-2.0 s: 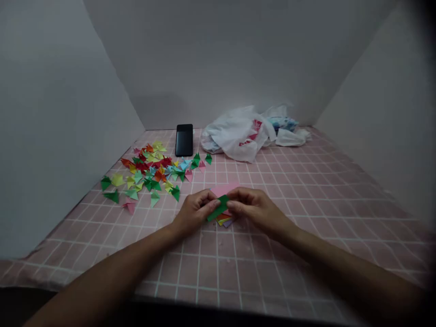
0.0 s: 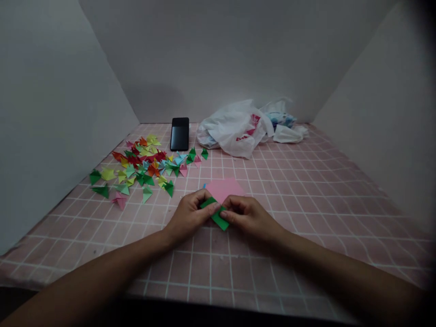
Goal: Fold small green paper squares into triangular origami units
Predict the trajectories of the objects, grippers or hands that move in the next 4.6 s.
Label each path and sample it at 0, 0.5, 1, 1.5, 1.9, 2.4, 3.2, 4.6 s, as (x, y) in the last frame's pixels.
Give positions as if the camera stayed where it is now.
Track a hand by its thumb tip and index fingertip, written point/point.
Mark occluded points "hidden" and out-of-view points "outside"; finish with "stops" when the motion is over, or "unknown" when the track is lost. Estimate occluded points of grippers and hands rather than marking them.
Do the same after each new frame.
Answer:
left hand: (222, 205)/(213, 209) (222, 204)/(214, 211) (222, 207)/(214, 214) (222, 207)/(216, 214) (220, 205)/(215, 212) (220, 206)/(216, 204) (216, 206)/(215, 204) (222, 205)/(211, 199)
right hand: (220, 214)/(225, 218) (223, 203)/(229, 206) (225, 206)/(225, 200) (224, 209)/(225, 203) (228, 205)/(226, 203) (227, 208)/(228, 203) (229, 208)/(229, 208) (224, 200)/(228, 213)

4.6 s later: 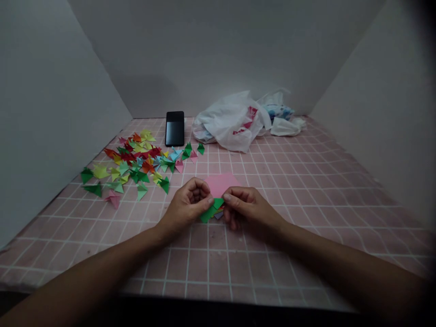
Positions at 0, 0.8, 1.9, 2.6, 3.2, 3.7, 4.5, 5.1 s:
green origami paper: (213, 210) (213, 213) (220, 209) (222, 214) (219, 210) stops
left hand: (218, 201)/(207, 195) (217, 199)/(212, 192) (218, 205)/(213, 200) (222, 209)/(215, 203) (213, 199)/(210, 194) (219, 203)/(216, 194) (219, 208)/(215, 201) (213, 199)/(213, 194)
right hand: (220, 195)/(225, 208) (218, 202)/(224, 211) (219, 205)/(221, 200) (219, 208)/(222, 204) (227, 205)/(223, 203) (221, 205)/(220, 202) (221, 207)/(219, 201) (224, 205)/(223, 206)

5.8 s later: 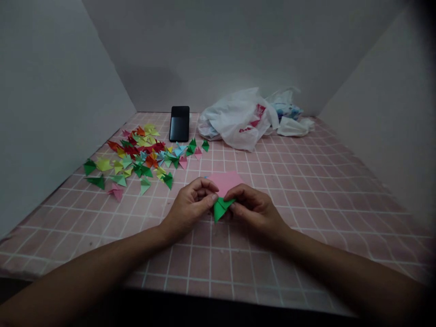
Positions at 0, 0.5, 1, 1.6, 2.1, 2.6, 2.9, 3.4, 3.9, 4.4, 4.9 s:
left hand: (222, 196)/(216, 192) (223, 197)/(217, 192) (224, 198)/(215, 194) (221, 200)/(213, 195) (224, 199)/(216, 204) (222, 198)/(214, 203) (227, 205)/(216, 208) (224, 196)/(215, 203) (223, 196)/(216, 202) (229, 206)/(217, 209) (225, 197)/(215, 205)
right hand: (228, 207)/(227, 203) (228, 205)/(228, 203) (229, 204)/(229, 203) (223, 198)/(227, 207) (224, 197)/(230, 208) (232, 184)/(231, 199) (219, 205)/(225, 212) (229, 200)/(231, 195) (229, 197)/(231, 194) (221, 203)/(232, 216) (232, 184)/(238, 202)

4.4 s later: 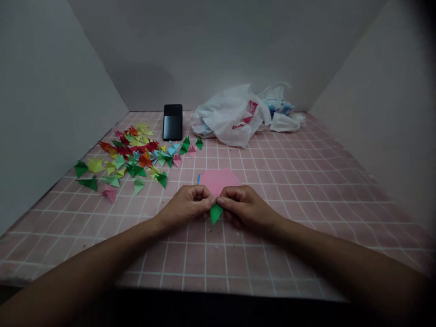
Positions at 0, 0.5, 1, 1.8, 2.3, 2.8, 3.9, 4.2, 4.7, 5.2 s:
green origami paper: (216, 213) (215, 203) (217, 209) (219, 200) (216, 195) stops
left hand: (222, 203)/(211, 206) (218, 194)/(208, 202) (221, 197)/(212, 204) (217, 195)/(210, 203) (214, 189)/(208, 200) (216, 188)/(210, 200) (217, 188)/(209, 201) (214, 186)/(208, 196) (215, 187)/(210, 199) (217, 189)/(210, 200)
right hand: (214, 199)/(225, 212) (224, 181)/(231, 198) (216, 197)/(224, 206) (214, 199)/(221, 208) (216, 196)/(217, 200) (215, 200)/(217, 201) (214, 202)/(217, 204) (214, 201)/(216, 201) (214, 201)/(216, 203) (214, 204)/(217, 203)

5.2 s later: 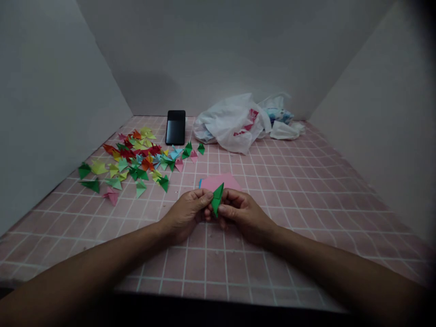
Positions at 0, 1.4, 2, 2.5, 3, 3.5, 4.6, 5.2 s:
green origami paper: (217, 200) (222, 205) (221, 206) (226, 206) (223, 215) (222, 213) (225, 205) (226, 208)
left hand: (219, 193)/(212, 205) (227, 215)/(219, 206) (213, 213)/(214, 218) (223, 213)/(219, 210) (220, 203)/(218, 209) (220, 200)/(214, 209) (214, 199)/(217, 200) (216, 202)/(217, 204)
right hand: (216, 209)/(218, 208) (225, 208)/(225, 209) (230, 210)/(227, 209) (233, 206)/(227, 206) (225, 207)/(218, 212) (231, 207)/(221, 205) (225, 203)/(223, 206) (226, 210)/(222, 212)

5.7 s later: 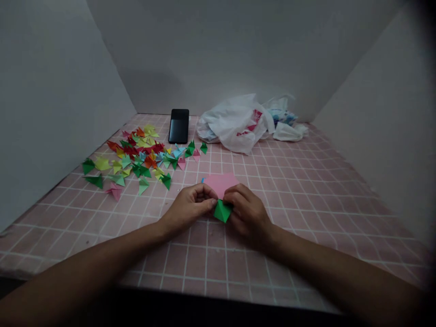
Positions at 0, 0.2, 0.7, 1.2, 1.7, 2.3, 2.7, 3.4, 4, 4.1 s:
green origami paper: (223, 211) (223, 208) (218, 206) (217, 210) (214, 213) (215, 212) (214, 208) (216, 205) (216, 211) (218, 207)
left hand: (220, 203)/(216, 201) (220, 198)/(216, 198) (217, 195)/(211, 189) (218, 202)/(214, 203) (217, 201)/(212, 204) (220, 197)/(212, 205) (217, 193)/(209, 201) (217, 195)/(213, 204) (221, 198)/(212, 207) (220, 195)/(216, 203)
right hand: (230, 205)/(224, 209) (230, 205)/(222, 208) (225, 205)/(223, 192) (224, 201)/(222, 204) (226, 206)/(218, 209) (226, 205)/(219, 206) (226, 204)/(225, 200) (225, 193)/(223, 199) (222, 195)/(229, 212) (224, 193)/(231, 209)

